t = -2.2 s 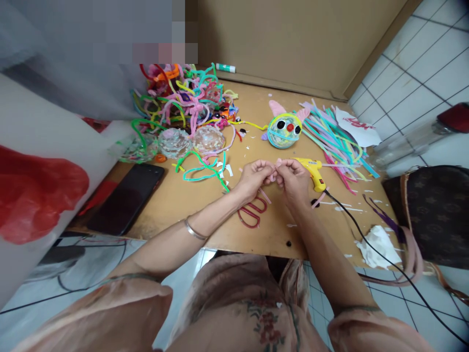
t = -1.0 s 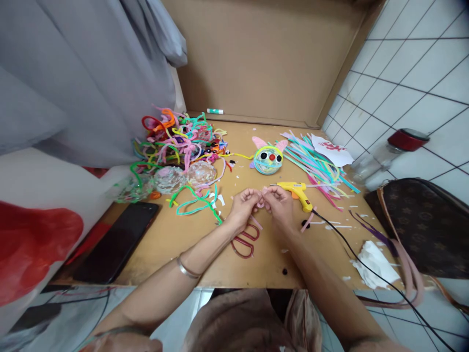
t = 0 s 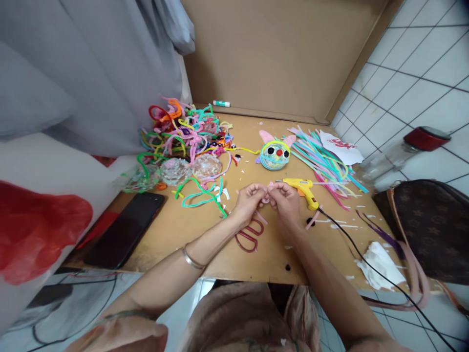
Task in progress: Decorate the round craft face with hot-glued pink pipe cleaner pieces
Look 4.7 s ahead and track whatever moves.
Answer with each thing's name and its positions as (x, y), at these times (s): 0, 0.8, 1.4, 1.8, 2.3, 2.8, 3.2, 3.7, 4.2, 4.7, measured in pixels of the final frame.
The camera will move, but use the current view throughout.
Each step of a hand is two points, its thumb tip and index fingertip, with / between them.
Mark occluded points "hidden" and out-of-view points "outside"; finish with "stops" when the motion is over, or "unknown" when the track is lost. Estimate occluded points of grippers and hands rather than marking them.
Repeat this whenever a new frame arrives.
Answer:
pink pipe cleaner piece: (267, 192) (269, 189) (269, 189) (269, 190) (269, 193) (268, 192) (268, 193) (269, 193) (264, 181) (263, 185)
left hand: (270, 190)/(267, 196) (271, 187)/(265, 195) (271, 187)/(265, 194) (270, 186)/(265, 192) (270, 187)/(266, 189) (269, 188)/(265, 188) (272, 190)/(266, 187) (270, 188)/(267, 189) (264, 179)/(259, 185) (268, 182)/(265, 189)
right hand: (267, 184)/(271, 192) (268, 184)/(270, 191) (271, 186)/(271, 189) (270, 186)/(270, 190) (268, 189)/(266, 190) (268, 190)/(265, 189) (268, 188)/(267, 189) (268, 186)/(270, 188) (267, 187)/(266, 189) (265, 189)/(268, 201)

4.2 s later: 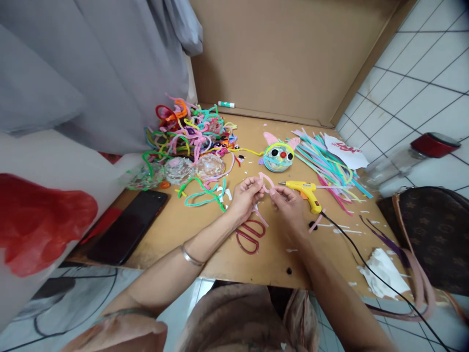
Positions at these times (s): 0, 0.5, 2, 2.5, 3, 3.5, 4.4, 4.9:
pink pipe cleaner piece: (267, 183) (266, 187) (263, 186) (269, 185) (271, 183) (276, 193) (278, 190) (276, 188)
left hand: (267, 181)/(262, 187) (272, 184)/(268, 191) (269, 183)/(266, 190) (274, 188)/(271, 187) (273, 185)/(268, 190) (275, 193)/(273, 198) (279, 193)/(272, 197) (277, 190)/(268, 194)
right hand: (270, 189)/(269, 191) (268, 191)/(270, 203) (266, 194)/(264, 189) (274, 188)/(273, 192) (276, 187)/(275, 187) (281, 185)/(281, 187) (285, 182)/(284, 190) (289, 180)/(287, 190)

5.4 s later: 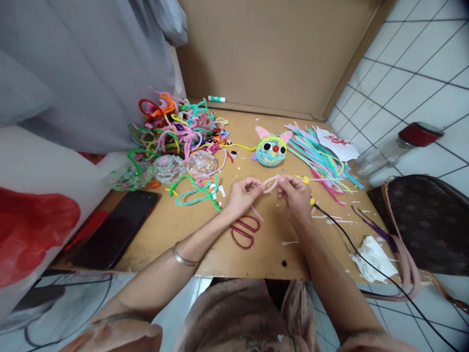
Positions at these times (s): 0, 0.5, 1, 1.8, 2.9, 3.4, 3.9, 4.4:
pink pipe cleaner piece: (270, 184) (270, 185) (268, 183) (264, 180) (256, 180) (258, 186) (256, 183) (257, 181)
left hand: (271, 185)/(263, 191) (269, 185)/(261, 190) (266, 183)/(261, 185) (260, 177)/(255, 181) (269, 181)/(263, 183) (265, 188)/(265, 187) (264, 182)/(263, 184) (268, 183)/(264, 185)
right hand: (278, 176)/(278, 180) (277, 177)/(278, 183) (278, 177)/(280, 183) (274, 180)/(277, 185) (267, 182)/(269, 190) (274, 181)/(273, 181) (271, 183)/(270, 180) (267, 184)/(267, 186)

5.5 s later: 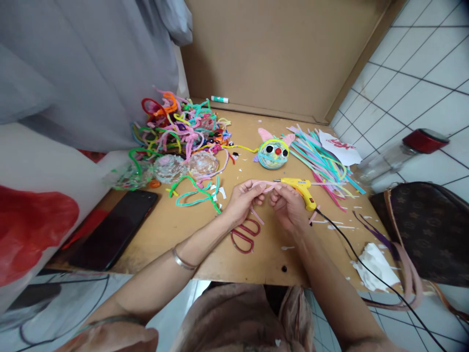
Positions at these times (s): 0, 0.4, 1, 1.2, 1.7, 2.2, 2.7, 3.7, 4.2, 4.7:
pink pipe cleaner piece: (264, 186) (270, 184) (300, 164) (303, 154) (295, 152) (282, 152) (279, 155) stops
left hand: (268, 185)/(266, 188) (267, 183)/(260, 188) (279, 165)/(279, 139) (281, 164)/(286, 139) (276, 164)/(281, 142) (271, 166)/(272, 142) (270, 163)/(272, 142) (268, 155)/(273, 144) (269, 155)/(274, 150) (269, 156)/(274, 151)
right hand: (274, 186)/(276, 189) (278, 182)/(279, 187) (310, 165)/(311, 174) (309, 156)/(313, 164) (302, 152)/(305, 159) (285, 151)/(291, 152) (283, 154)/(288, 154) stops

